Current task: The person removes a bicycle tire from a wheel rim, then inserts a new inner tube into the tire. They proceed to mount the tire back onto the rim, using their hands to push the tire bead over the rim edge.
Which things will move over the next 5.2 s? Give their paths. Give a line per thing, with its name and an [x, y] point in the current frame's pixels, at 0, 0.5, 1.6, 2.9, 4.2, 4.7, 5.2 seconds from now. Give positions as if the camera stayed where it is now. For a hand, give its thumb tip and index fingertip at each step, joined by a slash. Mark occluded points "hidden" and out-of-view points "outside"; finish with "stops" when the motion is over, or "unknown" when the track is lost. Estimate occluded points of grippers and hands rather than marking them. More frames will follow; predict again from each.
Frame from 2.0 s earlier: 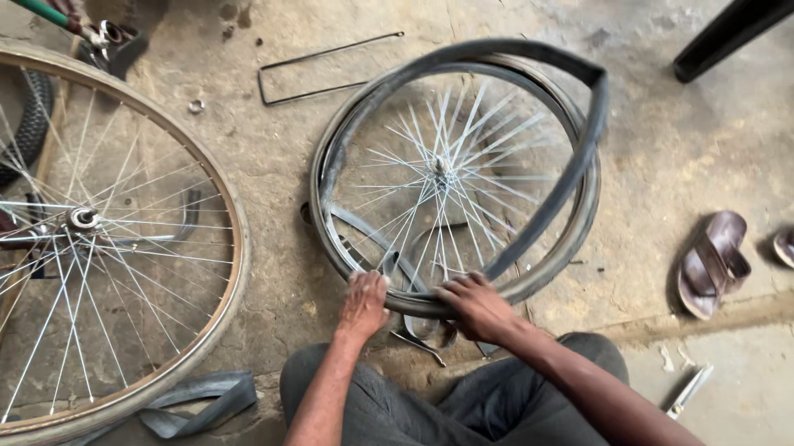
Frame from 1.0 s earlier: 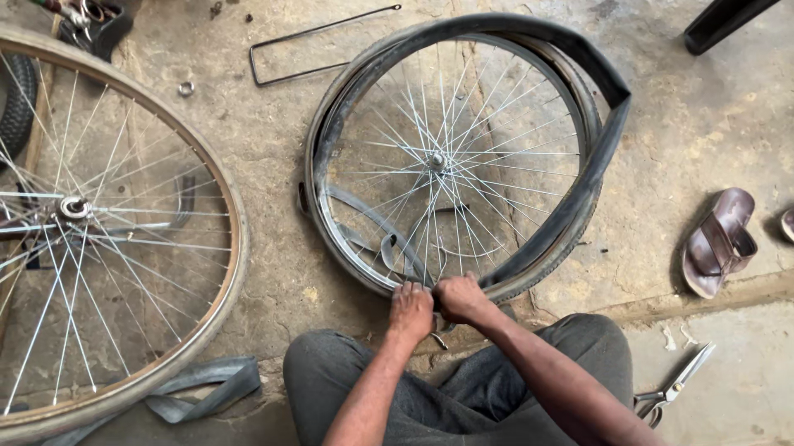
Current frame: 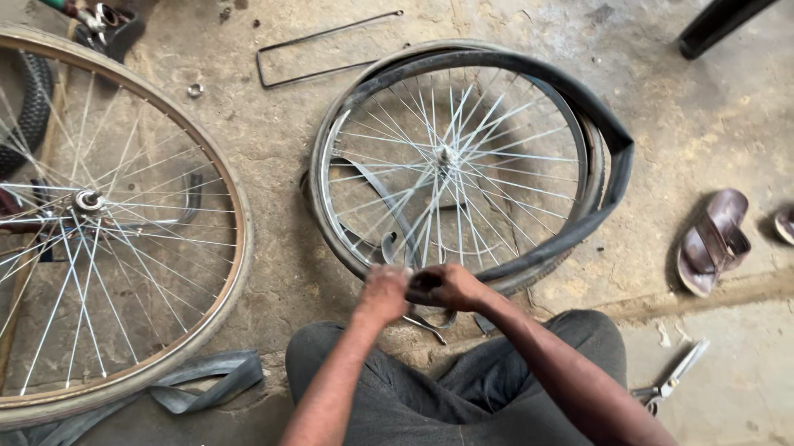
silver spoked bicycle wheel with tire: [447, 160] [446, 170] [461, 169] [460, 175] [473, 187] [480, 192] [480, 193]
dark gray rubber inner tube: [620, 173] [622, 190] [610, 233] [582, 194] [596, 203] [594, 194] [597, 201]
left hand: [400, 297]/[402, 286] [414, 300]/[411, 293] [409, 290]/[418, 277] [392, 296]/[407, 269] [385, 289]/[392, 283] [397, 298]/[410, 289] [394, 297]/[418, 287]
right hand: [423, 295]/[418, 286] [451, 286]/[439, 286] [467, 283]/[457, 280] [443, 309]/[436, 298] [446, 314]/[447, 284] [459, 318]/[447, 307] [436, 298]/[447, 268]

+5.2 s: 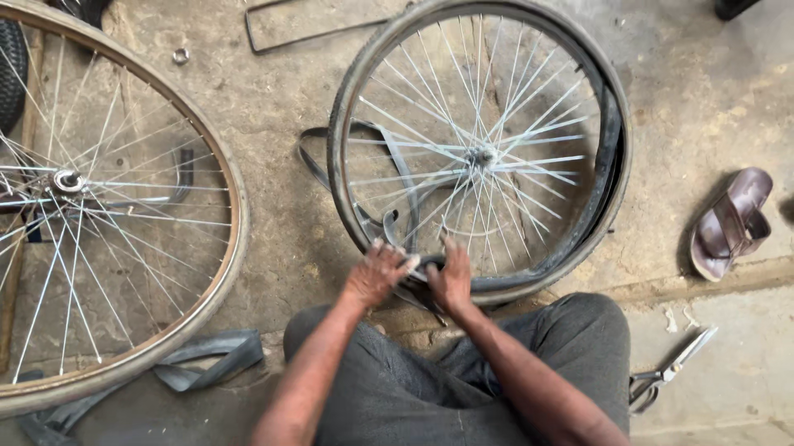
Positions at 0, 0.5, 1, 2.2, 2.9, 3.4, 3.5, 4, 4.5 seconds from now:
dark gray rubber inner tube: [607, 167] [604, 175] [596, 176] [603, 183] [589, 201] [594, 202] [593, 208] [589, 214] [572, 243]
left hand: [386, 267]/[412, 257] [388, 266]/[398, 262] [392, 268]/[396, 264] [389, 276]/[389, 256] [395, 266]/[395, 265] [389, 260]/[393, 258] [384, 255]/[387, 251] [408, 276]/[418, 263] [400, 274]/[399, 275]
right hand: [431, 269]/[442, 237] [500, 252]/[487, 244] [438, 306]/[425, 271] [446, 281]/[439, 262] [435, 279]/[424, 275] [426, 287]/[418, 270] [432, 285]/[424, 263] [448, 275]/[436, 271] [429, 297]/[420, 286]

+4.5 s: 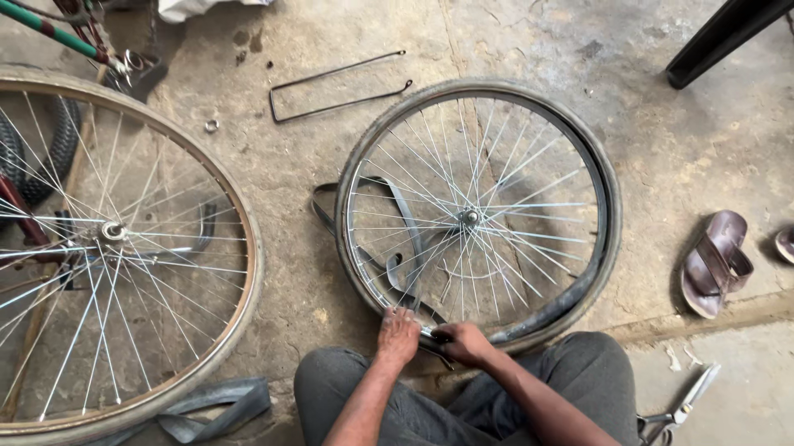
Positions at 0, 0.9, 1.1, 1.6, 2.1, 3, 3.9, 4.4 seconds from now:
silver spoked bicycle wheel with tire: [470, 219] [478, 229] [476, 226] [478, 232] [475, 212] [490, 222] stops
dark gray rubber inner tube: [574, 292] [558, 324] [536, 334] [538, 344] [513, 328] hidden hidden hidden
left hand: [413, 327]/[412, 328] [410, 342]/[422, 328] [410, 342]/[422, 334] [428, 340]/[431, 336] [407, 300]/[392, 303] [407, 308]/[397, 307] [408, 308]/[400, 304] [407, 306]/[397, 299]
right hand: [442, 347]/[433, 338] [462, 347]/[449, 332] [459, 352]/[444, 344] [454, 366]/[458, 360] [423, 329]/[422, 319] [454, 352]/[447, 339] [455, 346]/[449, 337] [451, 361]/[441, 345]

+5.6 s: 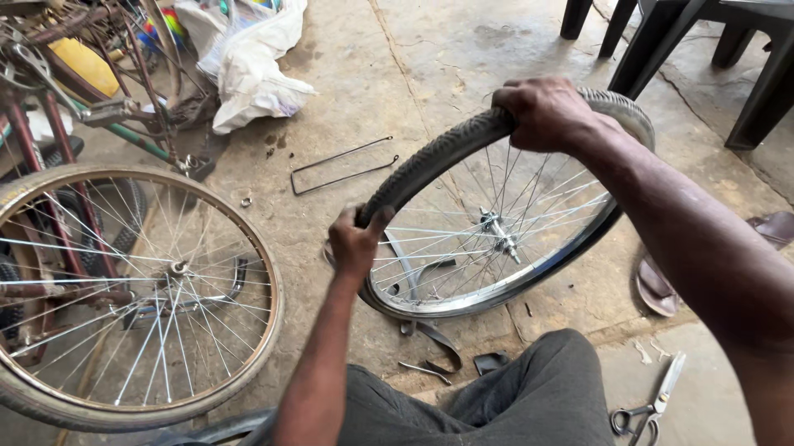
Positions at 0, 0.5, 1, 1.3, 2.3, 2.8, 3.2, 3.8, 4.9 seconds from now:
silver spoked bicycle wheel with tire: [496, 225] [478, 243] [457, 264] [415, 259] [405, 267] [454, 240] [470, 233] [493, 225] [557, 213]
left hand: [391, 216]/[373, 223] [332, 219]/[334, 230] [439, 155]/[417, 187] [310, 157]/[315, 177] [313, 198]/[305, 200] [281, 236]/[289, 241] [411, 190]/[379, 167] [424, 215]/[393, 178] [465, 248]/[442, 227]
right hand: [513, 115]/[500, 113] [504, 167]/[485, 134] [470, 204]/[456, 188] [461, 189]/[475, 171] [484, 231]/[462, 197] [540, 147]/[551, 92] [483, 168]/[481, 116] [501, 160]/[500, 122] [472, 210]/[482, 178]

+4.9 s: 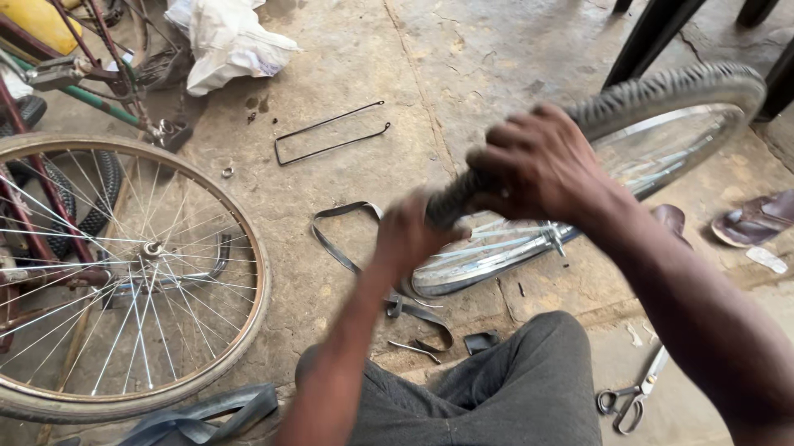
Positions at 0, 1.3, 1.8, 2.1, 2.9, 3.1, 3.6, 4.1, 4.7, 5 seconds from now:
silver spoked bicycle wheel with tire: [558, 204] [612, 215] [586, 221] [574, 199] [540, 222] [481, 227] [441, 232] [418, 244] stops
left hand: [458, 237]/[435, 214] [452, 253]/[442, 242] [462, 247]/[434, 227] [458, 210]/[443, 191] [425, 238]/[406, 223] [370, 223]/[346, 209] [380, 156]/[338, 153] [359, 178]/[324, 136] [364, 177]/[319, 143] [373, 179]/[322, 142]
right hand: [466, 200]/[478, 165] [492, 240]/[491, 206] [524, 208]/[535, 165] [495, 176]/[501, 152] [497, 175]/[526, 149] [549, 145]/[569, 101] [435, 147]/[455, 106] [461, 166]/[476, 119] [444, 167]/[468, 117] [449, 169]/[474, 120]

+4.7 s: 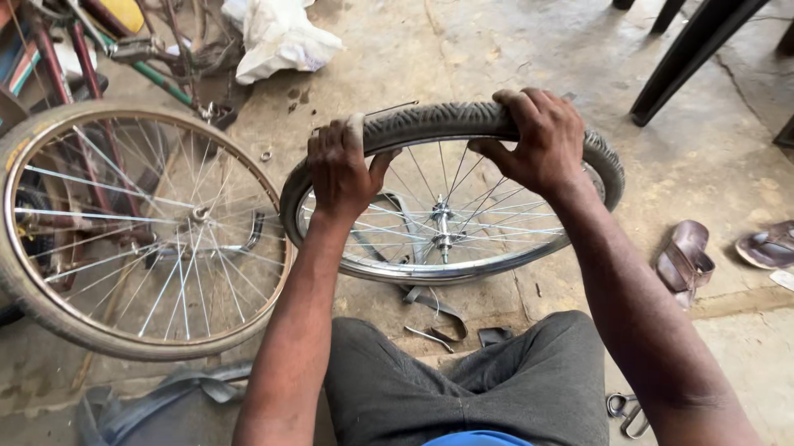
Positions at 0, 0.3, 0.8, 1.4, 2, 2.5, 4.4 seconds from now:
silver spoked bicycle wheel with tire: [443, 218] [446, 217] [448, 217] [443, 215] [439, 222] [446, 221] [500, 197]
left hand: [398, 147]/[361, 111] [406, 149]/[363, 111] [402, 152]/[367, 110] [392, 148]/[376, 108] [404, 165]/[379, 140] [423, 169]/[399, 131] [414, 201]/[395, 178]
right hand: [474, 144]/[501, 97] [478, 147]/[506, 101] [476, 148]/[505, 103] [468, 146]/[497, 101] [474, 159]/[501, 109] [488, 150]/[522, 110] unknown

